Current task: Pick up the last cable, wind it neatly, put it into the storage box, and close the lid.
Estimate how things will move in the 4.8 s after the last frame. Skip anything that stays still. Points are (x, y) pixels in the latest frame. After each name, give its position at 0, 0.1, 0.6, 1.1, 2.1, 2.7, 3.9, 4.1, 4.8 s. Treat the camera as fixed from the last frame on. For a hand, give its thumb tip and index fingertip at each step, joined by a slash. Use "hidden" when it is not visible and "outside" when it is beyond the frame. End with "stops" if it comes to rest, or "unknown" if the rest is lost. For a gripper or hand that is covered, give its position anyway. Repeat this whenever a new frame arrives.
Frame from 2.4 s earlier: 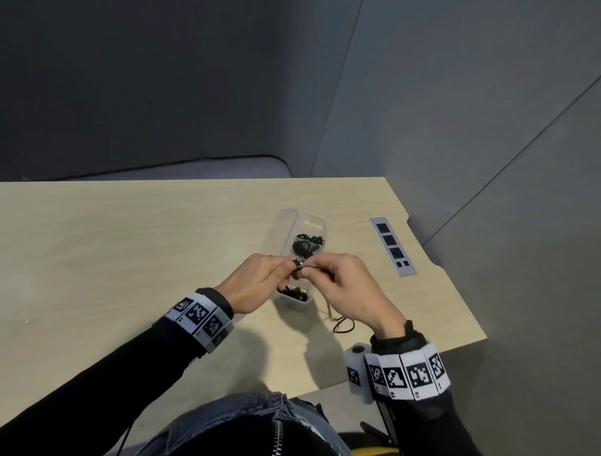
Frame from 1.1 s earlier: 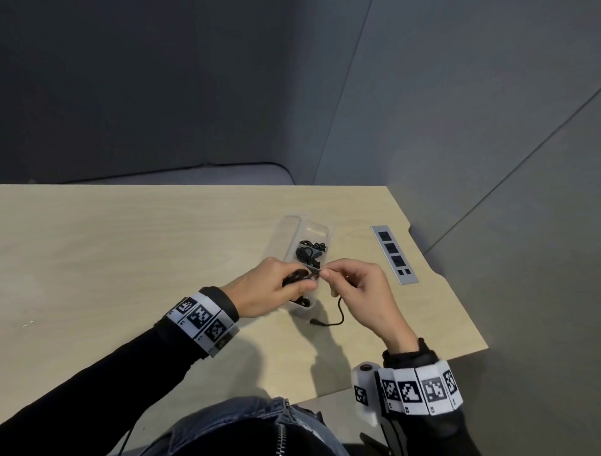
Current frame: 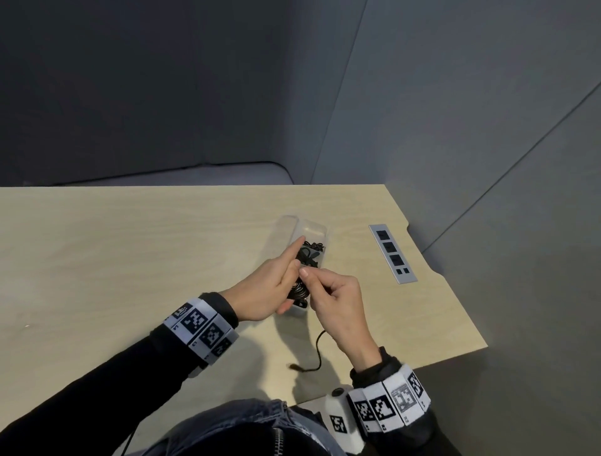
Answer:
black cable: (300, 289) (299, 289) (305, 279) (291, 261) (269, 262) (270, 298) (280, 267) (282, 271) (293, 285)
left hand: (297, 259)/(306, 234) (297, 255)/(314, 253) (291, 249)/(286, 290) (281, 233)/(264, 270) (261, 235)/(265, 271) (269, 262)/(257, 294) (262, 243)/(253, 279) (279, 258)/(261, 290) (286, 256)/(276, 297)
right hand: (306, 269)/(291, 275) (304, 268)/(289, 274) (309, 266)/(305, 281) (287, 287)/(285, 306) (285, 274)/(274, 258) (285, 268)/(286, 262) (290, 293)/(280, 284) (283, 304)/(275, 294) (289, 304)/(291, 273)

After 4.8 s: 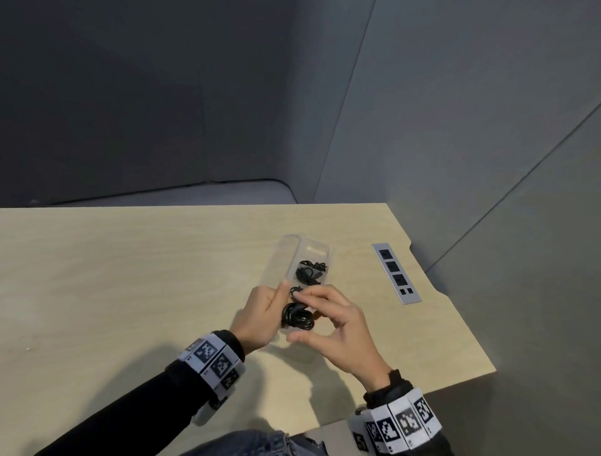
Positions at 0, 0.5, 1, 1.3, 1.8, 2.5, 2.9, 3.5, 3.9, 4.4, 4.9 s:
black cable: (297, 316) (298, 308) (295, 295) (289, 284) (311, 227) (306, 238) (307, 245) (319, 262) stops
clear plastic storage box with hinged lid: (305, 281) (305, 281) (305, 281) (305, 281) (305, 281) (305, 281) (305, 281) (299, 292) (298, 310) (293, 307) (293, 299)
left hand: (289, 280)/(279, 321) (288, 310)/(280, 323) (292, 303)/(297, 307) (290, 292)/(295, 297) (235, 296)/(235, 292) (212, 312)/(213, 303) (211, 315)/(214, 304) (223, 316)/(225, 317) (238, 311)/(231, 328) (255, 306)/(255, 302) (257, 323)/(254, 287)
right hand: (292, 330)/(294, 297) (296, 319)/(290, 295) (306, 314)/(299, 292) (300, 310)/(294, 290) (332, 246)/(328, 244) (322, 244)/(318, 247) (320, 254)/(320, 258) (324, 244)/(325, 247) (342, 269)/(344, 276) (348, 256)/(343, 283) (332, 297)/(333, 281)

